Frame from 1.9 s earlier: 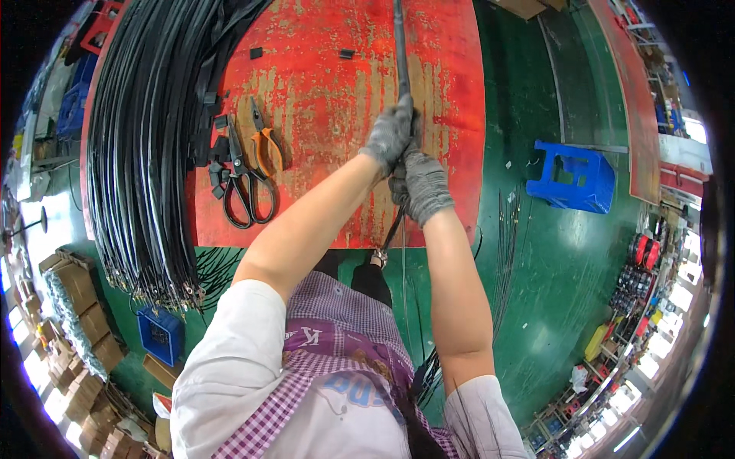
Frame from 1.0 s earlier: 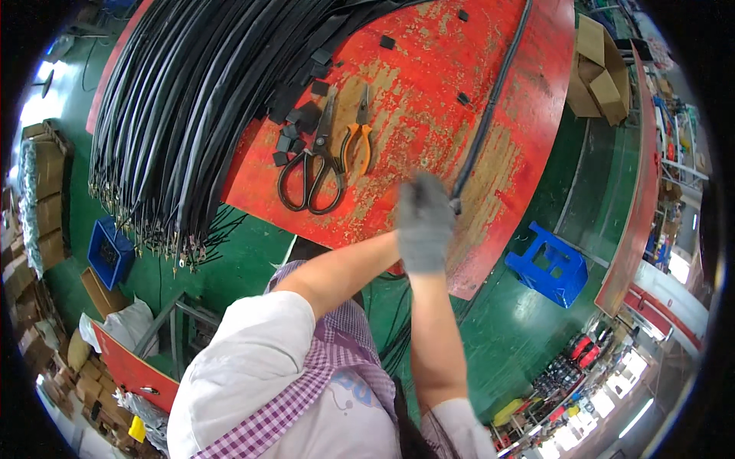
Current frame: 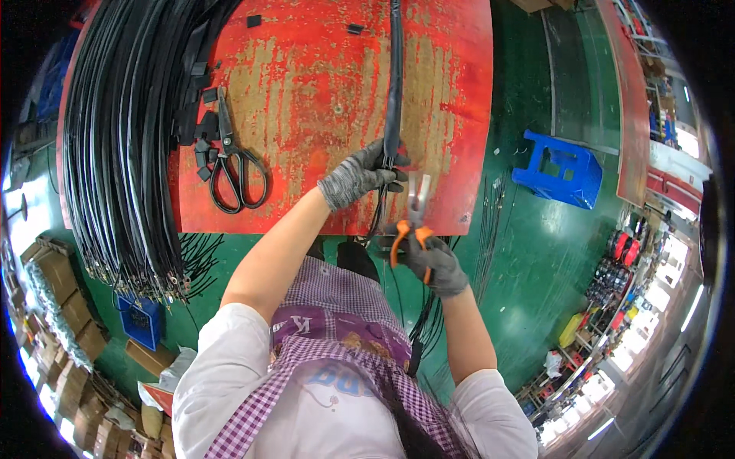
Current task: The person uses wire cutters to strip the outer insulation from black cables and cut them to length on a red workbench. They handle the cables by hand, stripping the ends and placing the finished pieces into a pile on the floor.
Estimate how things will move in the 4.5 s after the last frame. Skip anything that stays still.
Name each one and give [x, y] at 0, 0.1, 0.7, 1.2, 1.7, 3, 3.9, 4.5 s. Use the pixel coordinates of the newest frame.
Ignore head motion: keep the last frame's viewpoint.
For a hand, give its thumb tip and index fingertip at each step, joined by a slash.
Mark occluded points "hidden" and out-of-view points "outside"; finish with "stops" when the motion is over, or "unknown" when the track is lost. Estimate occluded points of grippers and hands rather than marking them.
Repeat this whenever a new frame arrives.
long black sleeved cable: [395, 92] [400, 96] [406, 124] [418, 143] [416, 151] [397, 140] [391, 131] [393, 97]
orange-handled pliers: [413, 226] [402, 221] [405, 212] [403, 246] [401, 238] [392, 211] [385, 210] [379, 206]
left hand: [394, 176]/[399, 143] [397, 179]/[404, 149] [388, 236]/[392, 223] [376, 270]/[377, 262] [369, 267]/[370, 258] [381, 259]/[376, 260] [367, 292]/[364, 294] [366, 295]/[365, 296]
right hand: [421, 254]/[401, 225] [410, 241]/[391, 222] [402, 223]/[397, 222] [392, 260]/[393, 254] [390, 251]/[391, 249] [385, 218]/[385, 220] [377, 220]/[375, 219] [373, 217]/[374, 219]

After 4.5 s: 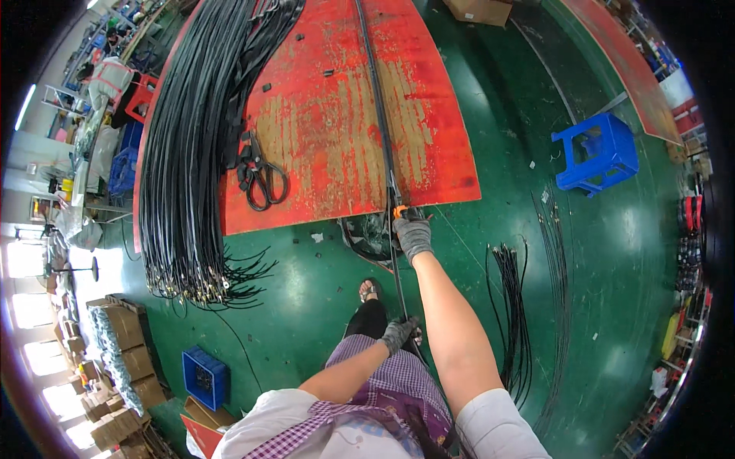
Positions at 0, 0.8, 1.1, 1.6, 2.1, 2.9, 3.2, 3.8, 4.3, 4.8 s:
long black sleeved cable: [380, 115] [376, 70] [372, 69] [377, 77] [383, 116] [375, 125] [378, 124] [373, 121] [385, 139] [387, 134]
orange-handled pliers: [399, 209] [397, 209] [398, 208] [399, 208] [388, 200] [381, 195] [379, 195] [385, 200] [396, 207] [400, 209]
left hand: [415, 316]/[415, 320] [387, 298]/[386, 290] [396, 268]/[400, 261] [386, 342]/[380, 345] [367, 277]/[371, 272] [378, 321]/[381, 322] [363, 266]/[369, 264] [374, 304]/[379, 302] [381, 280]/[382, 281] [388, 298]/[389, 298]
right hand: [396, 221]/[399, 225] [396, 221]/[398, 221] [395, 219]/[401, 219] [396, 223]/[398, 225] [388, 212]/[389, 212] [380, 206]/[378, 205] [378, 208]/[378, 205] [383, 222]/[385, 221] [396, 218]/[396, 222] [396, 222]/[398, 224]

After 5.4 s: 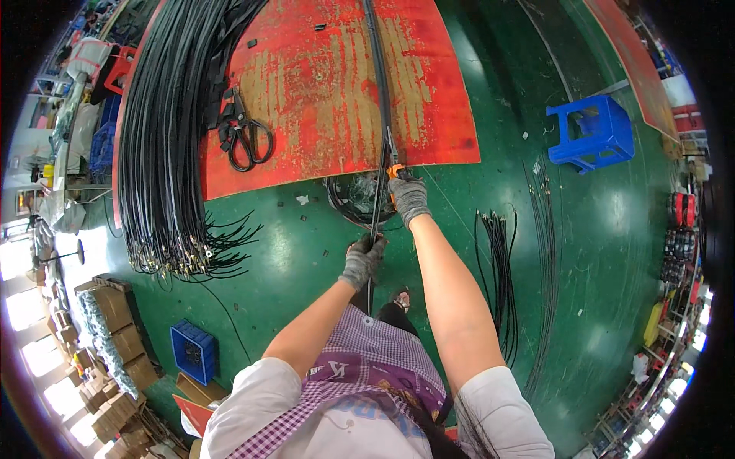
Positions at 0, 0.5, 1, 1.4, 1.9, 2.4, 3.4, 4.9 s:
long black sleeved cable: [382, 92] [383, 84] [385, 95] [385, 94] [384, 91] [383, 66] [388, 38] [376, 5]
orange-handled pliers: [396, 170] [395, 169] [396, 167] [398, 165] [397, 172] [401, 173] [414, 148] [410, 82]
left hand: [382, 244]/[379, 243] [378, 215]/[377, 213] [378, 235]/[378, 233] [384, 191]/[382, 182] [369, 178]/[369, 175] [365, 163]/[364, 159] [405, 128]/[404, 135] [399, 104]/[397, 113]
right hand: [391, 179]/[392, 180] [391, 179]/[393, 181] [393, 180]/[392, 183] [392, 174]/[392, 178] [391, 179]/[394, 183] [398, 182]/[396, 186] [415, 160]/[412, 162] [410, 97]/[411, 101]

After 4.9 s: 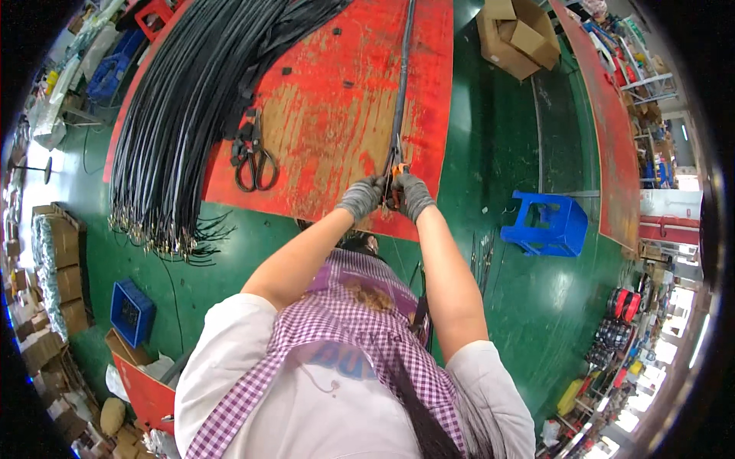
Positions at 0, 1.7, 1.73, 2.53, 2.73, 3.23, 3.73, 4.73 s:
long black sleeved cable: [402, 92] [394, 103] [394, 103] [394, 86] [402, 56] [404, 47] [403, 49] [391, 96]
orange-handled pliers: [399, 169] [374, 200] [373, 200] [374, 194] [370, 195] [372, 193] [374, 191] [380, 189]
left hand: [384, 184]/[379, 186] [368, 193]/[365, 188] [367, 192]/[365, 187] [375, 197]/[371, 191] [369, 200]/[372, 204] [357, 224]/[358, 224] [351, 215]/[353, 217] [354, 226]/[353, 223]
right hand: [394, 181]/[393, 184] [366, 210]/[364, 212] [366, 211]/[364, 212] [369, 208]/[371, 211] [368, 208]/[369, 210] [369, 199]/[371, 203] [371, 200]/[373, 206] [378, 198]/[377, 205]

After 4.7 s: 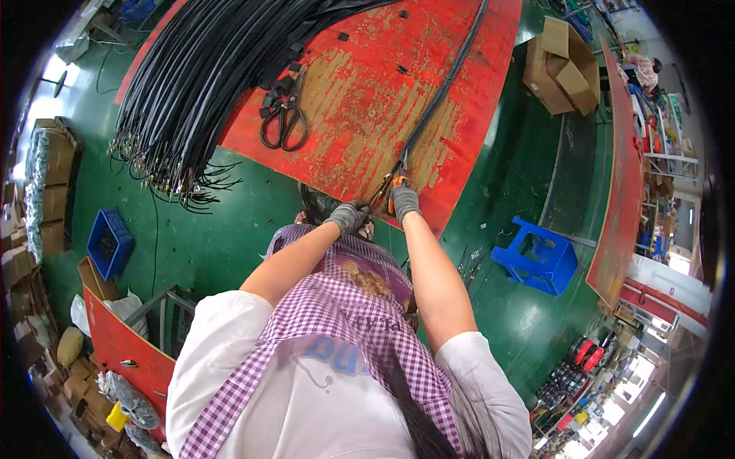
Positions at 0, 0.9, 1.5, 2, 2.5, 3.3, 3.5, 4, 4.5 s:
long black sleeved cable: [440, 94] [443, 89] [446, 89] [458, 55] [455, 73] [413, 132] [410, 141] [409, 138] [414, 128]
orange-handled pliers: [400, 180] [399, 179] [401, 181] [377, 126] [367, 121] stops
large black scissors: [287, 112] [287, 112] [287, 112] [287, 112] [288, 117] [371, 216] [368, 223] [366, 220] [376, 280]
left hand: [369, 211]/[367, 207] [375, 174]/[369, 169] [394, 172]/[393, 170] [377, 213]/[377, 212] [357, 242]/[364, 237] [337, 256]/[340, 250] [334, 264]/[338, 260] [343, 266]/[348, 267] [334, 261]/[336, 260]
right hand: [395, 188]/[392, 195] [392, 186]/[389, 188] [393, 194]/[389, 192] [371, 141]/[389, 136] [287, 137]/[303, 113] [365, 215]/[361, 226] [363, 217]/[359, 224] [364, 214]/[359, 221] [375, 287]/[376, 280]

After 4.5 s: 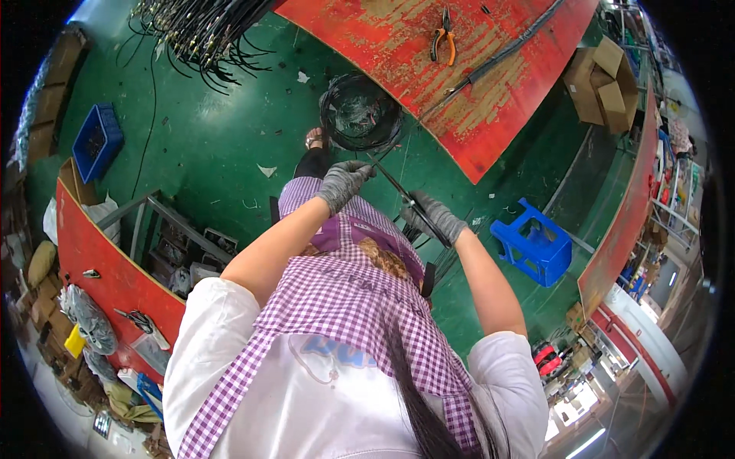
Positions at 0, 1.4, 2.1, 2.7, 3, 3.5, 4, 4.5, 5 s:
long black sleeved cable: [500, 57] [535, 33] outside hidden outside outside outside outside outside
large black scissors: [411, 202] [398, 36] stops
thin metal pull wire: hidden [418, 156] [435, 171] [423, 142] [437, 153] [415, 142] [400, 134] [387, 120] [392, 128]
left hand: [371, 167]/[371, 169] [458, 87]/[455, 76] outside unknown
right hand: [406, 210]/[408, 203] [407, 172]/[400, 171] [418, 177]/[408, 184] [415, 147]/[404, 154] [415, 148]/[401, 160] [412, 151]/[400, 165] [404, 146]/[396, 163] [392, 131]/[385, 149] [396, 140]/[390, 151]

